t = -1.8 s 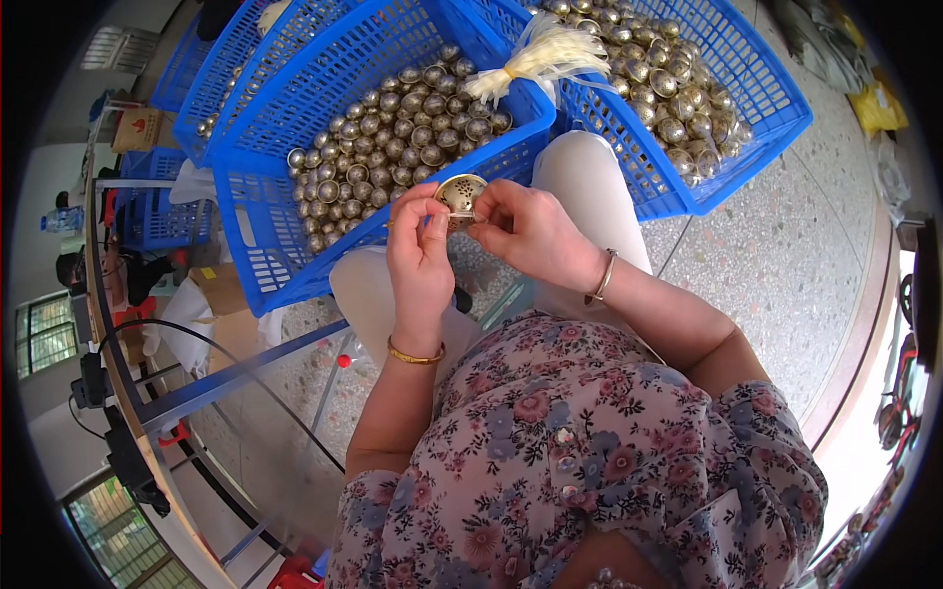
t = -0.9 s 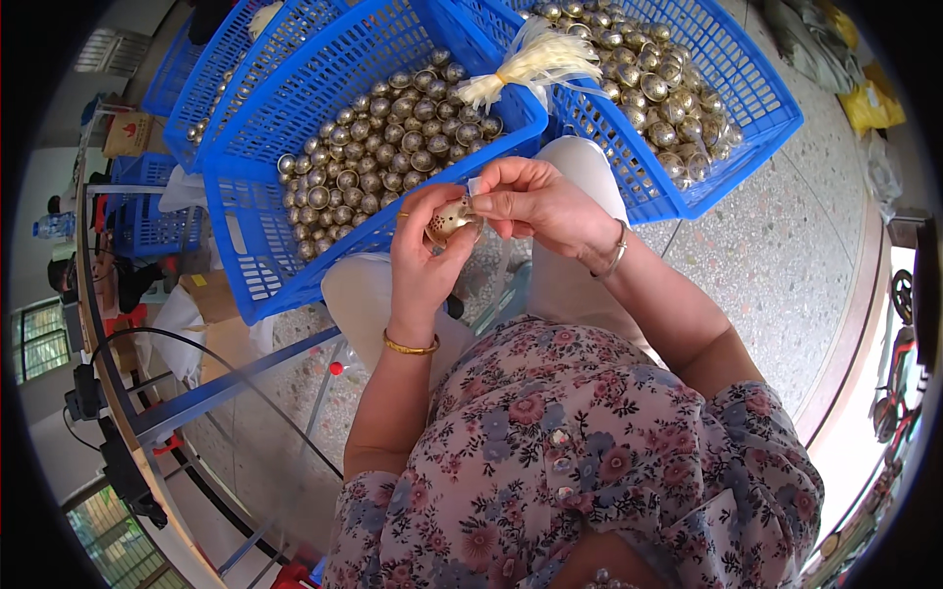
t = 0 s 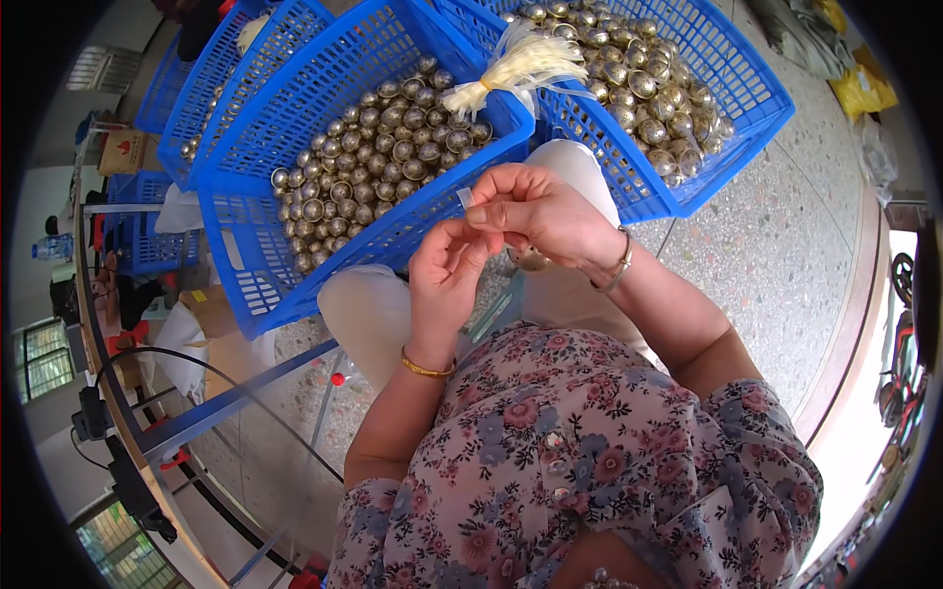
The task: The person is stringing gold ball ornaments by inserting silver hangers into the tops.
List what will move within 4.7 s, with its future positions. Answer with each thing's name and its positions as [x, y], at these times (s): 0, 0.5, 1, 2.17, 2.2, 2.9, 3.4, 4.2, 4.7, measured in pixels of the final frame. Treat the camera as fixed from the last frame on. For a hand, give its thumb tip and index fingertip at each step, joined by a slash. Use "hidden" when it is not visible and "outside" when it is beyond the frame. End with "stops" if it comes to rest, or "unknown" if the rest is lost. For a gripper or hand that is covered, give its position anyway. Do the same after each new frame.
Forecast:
gold perforated ball ornament: [529, 255] [478, 285] [477, 293] [483, 282] [483, 282] [475, 280] [487, 279] [506, 250] [534, 272]
thin translucent ribbon hanger: [467, 202] [484, 212] [484, 219] [493, 235] [493, 238] [492, 227] [495, 221] [474, 222] [501, 262]
left hand: [486, 238]/[491, 231] [478, 232]/[480, 223] [466, 231]/[478, 233] [484, 243]/[492, 247] [486, 243]/[494, 248] [476, 236]/[478, 236] [489, 248]/[497, 244] [463, 216]/[461, 206] [503, 252]/[506, 238]
right hand: [473, 210]/[470, 215] [485, 200]/[480, 206] [502, 254]/[493, 209] [512, 242]/[501, 223] [512, 241]/[504, 225] [515, 244]/[502, 215] [516, 212]/[517, 210] [499, 215]/[508, 212] [513, 262]/[493, 185]

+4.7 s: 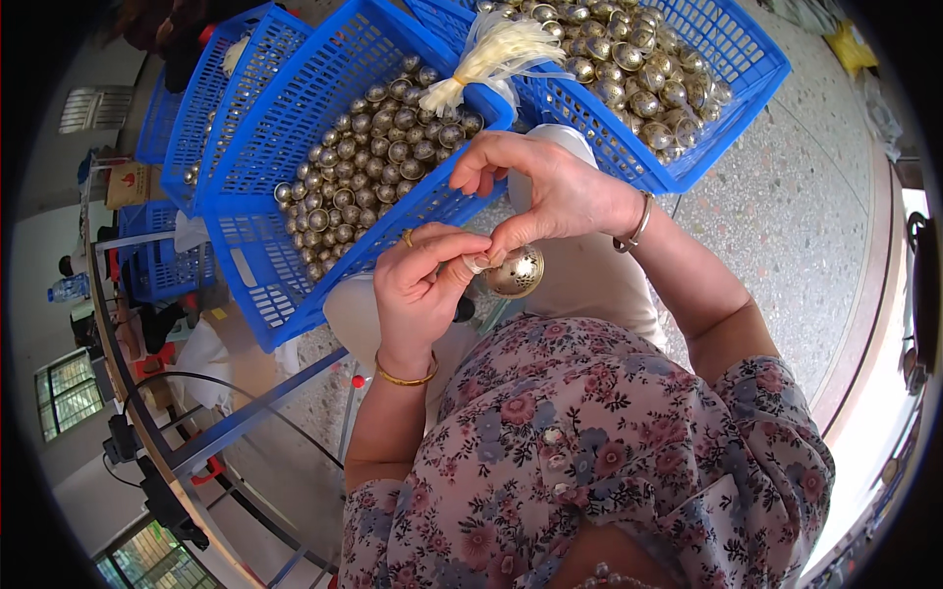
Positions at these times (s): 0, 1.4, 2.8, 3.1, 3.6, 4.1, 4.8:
gold perforated ball ornament: [514, 269] [473, 237] [505, 219] [512, 206] [518, 207] [602, 127] [671, 64]
thin translucent ribbon hanger: [480, 262] [458, 214] [479, 217] [472, 210] [477, 211] [490, 244] [670, 44]
left hand: [483, 252]/[482, 237] [454, 224]/[449, 218] [471, 224]/[467, 213] [462, 227]/[453, 218] [459, 229]/[453, 221] [468, 253]/[466, 251] [451, 251]/[450, 246]
right hand: [492, 261]/[465, 186] [470, 211]/[472, 216] [495, 213]/[494, 209] [507, 201]/[506, 197] [512, 199]/[513, 194] [538, 243]/[543, 233] [673, 49]/[665, 45]

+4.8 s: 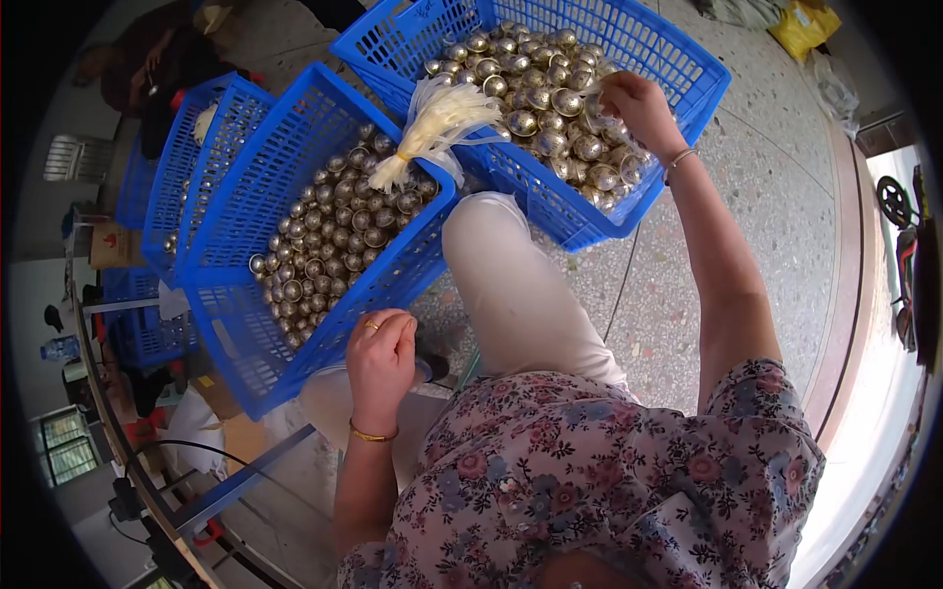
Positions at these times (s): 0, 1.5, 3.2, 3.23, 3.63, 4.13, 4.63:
thin translucent ribbon hanger: hidden hidden [502, 54] [506, 57] [421, 200] [361, 303] [380, 287]
left hand: [407, 324]/[405, 319] [452, 152]/[452, 139] [401, 164]/[396, 145] [401, 165]/[396, 145] [423, 203]/[405, 147] [361, 290]/[361, 280] [379, 299]/[372, 283]
right hand: [601, 90]/[594, 87] [462, 142]/[460, 150] [532, 64]/[523, 65] [549, 51]/[539, 52] [430, 200]/[429, 203] [367, 275]/[350, 277] [381, 280]/[381, 279]

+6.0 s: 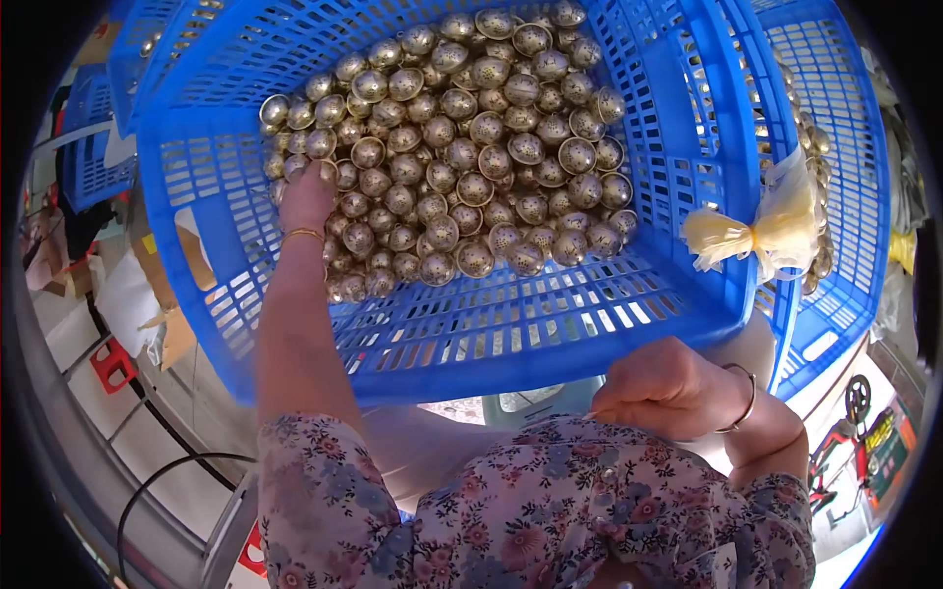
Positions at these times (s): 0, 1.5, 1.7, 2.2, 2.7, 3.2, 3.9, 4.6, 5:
gold perforated ball ornament: hidden [581, 498] [579, 499] [609, 508] [601, 504] [602, 484] [596, 486] [596, 474] [602, 469]
thin translucent ribbon hanger: [592, 414] [623, 490] [637, 487] [639, 499] [638, 485] [647, 479] [620, 470] [615, 458] [613, 458]
left hand: [326, 187]/[319, 162] [610, 487]/[612, 482] [610, 484]/[617, 485] [625, 498]/[638, 485] [619, 492]/[629, 486] [600, 481]/[620, 460] [568, 503]/[588, 469] [599, 473]/[617, 473] [603, 465]/[604, 459]
right hand: [607, 415]/[597, 406] [633, 495]/[629, 484] [639, 500]/[639, 497] [657, 493]/[654, 514] [645, 488]/[643, 485] [656, 481]/[660, 474] [623, 473]/[618, 470] [623, 462]/[609, 458] [621, 461]/[615, 453]

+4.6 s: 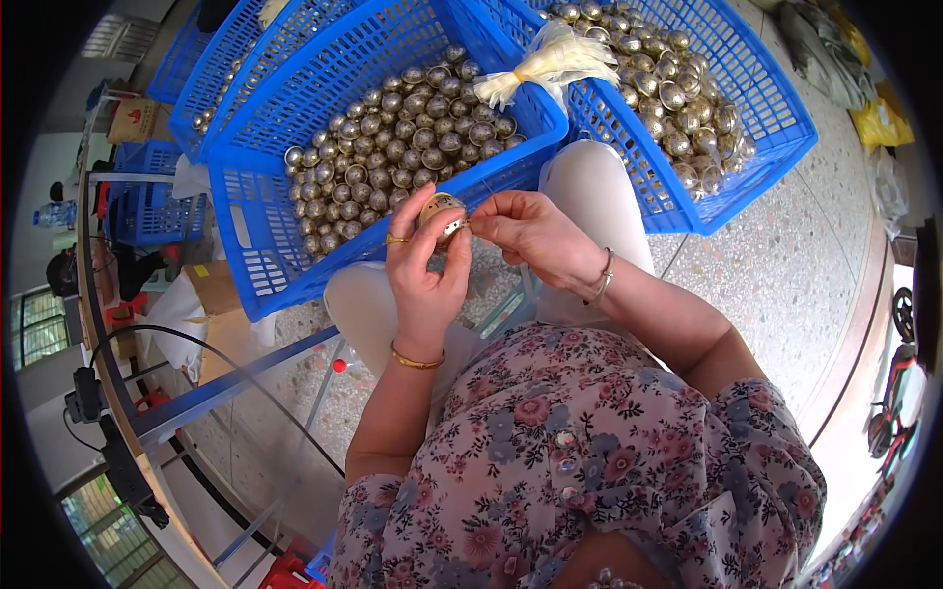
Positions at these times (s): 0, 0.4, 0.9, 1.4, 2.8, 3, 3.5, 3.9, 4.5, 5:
gold perforated ball ornament: [443, 221] [461, 234] [486, 247] [508, 255] [498, 257] [500, 271] [502, 267] [497, 257] [493, 262] [499, 254]
thin translucent ribbon hanger: [467, 221] [461, 217] [491, 211] [503, 209] [485, 209] stops
left hand: [457, 234]/[459, 216] [452, 219]/[454, 217] [494, 237]/[482, 213] [504, 248]/[505, 229] [477, 221]/[486, 219] [482, 223]/[494, 224] [491, 227]/[498, 222] [490, 225]/[498, 226] [487, 225]/[491, 219] [468, 194]/[493, 199]
right hand: [473, 220]/[467, 227] [473, 221]/[468, 219] [485, 191]/[480, 187] [495, 180]/[492, 176] [501, 204]/[500, 198] [499, 214]/[498, 208] [493, 211]/[490, 191] [494, 209]/[483, 178] [499, 207]/[483, 183] [497, 235]/[482, 234]

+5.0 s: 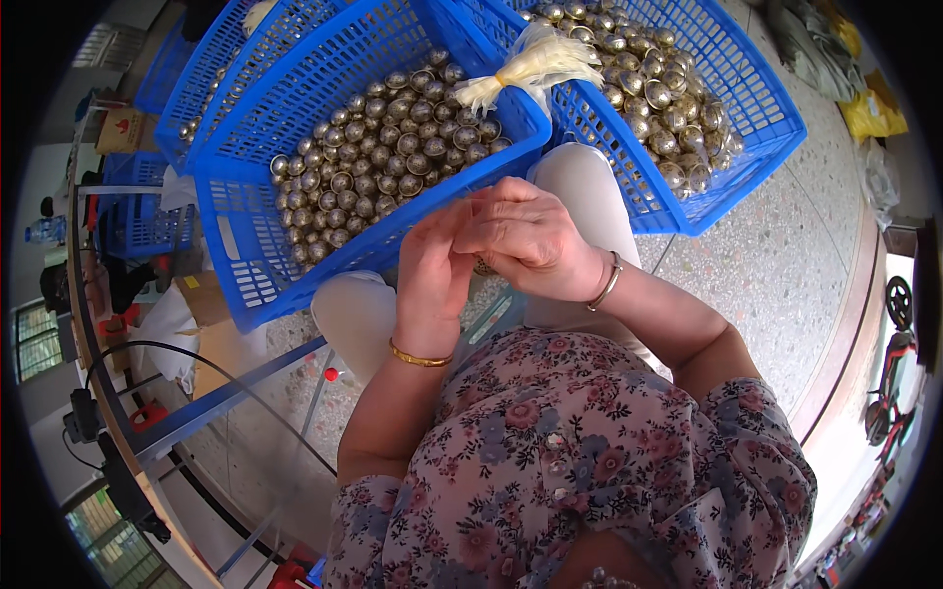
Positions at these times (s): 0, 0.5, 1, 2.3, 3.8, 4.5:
gold perforated ball ornament: [483, 264] [462, 192] [493, 241] [499, 241] [497, 254] [526, 214]
thin translucent ribbon hanger: [472, 219] [469, 219] [469, 251] [465, 222] [466, 222] [481, 208]
left hand: [451, 203]/[476, 208] [444, 211]/[454, 202] [470, 240]/[464, 228] [456, 226]/[461, 217] [446, 219]/[444, 216] [457, 220]/[453, 218]
right hand: [480, 245]/[465, 245] [481, 228]/[482, 215] [488, 247]/[468, 185] [487, 216]/[488, 213] [486, 230]/[469, 214] [515, 198]/[511, 195]

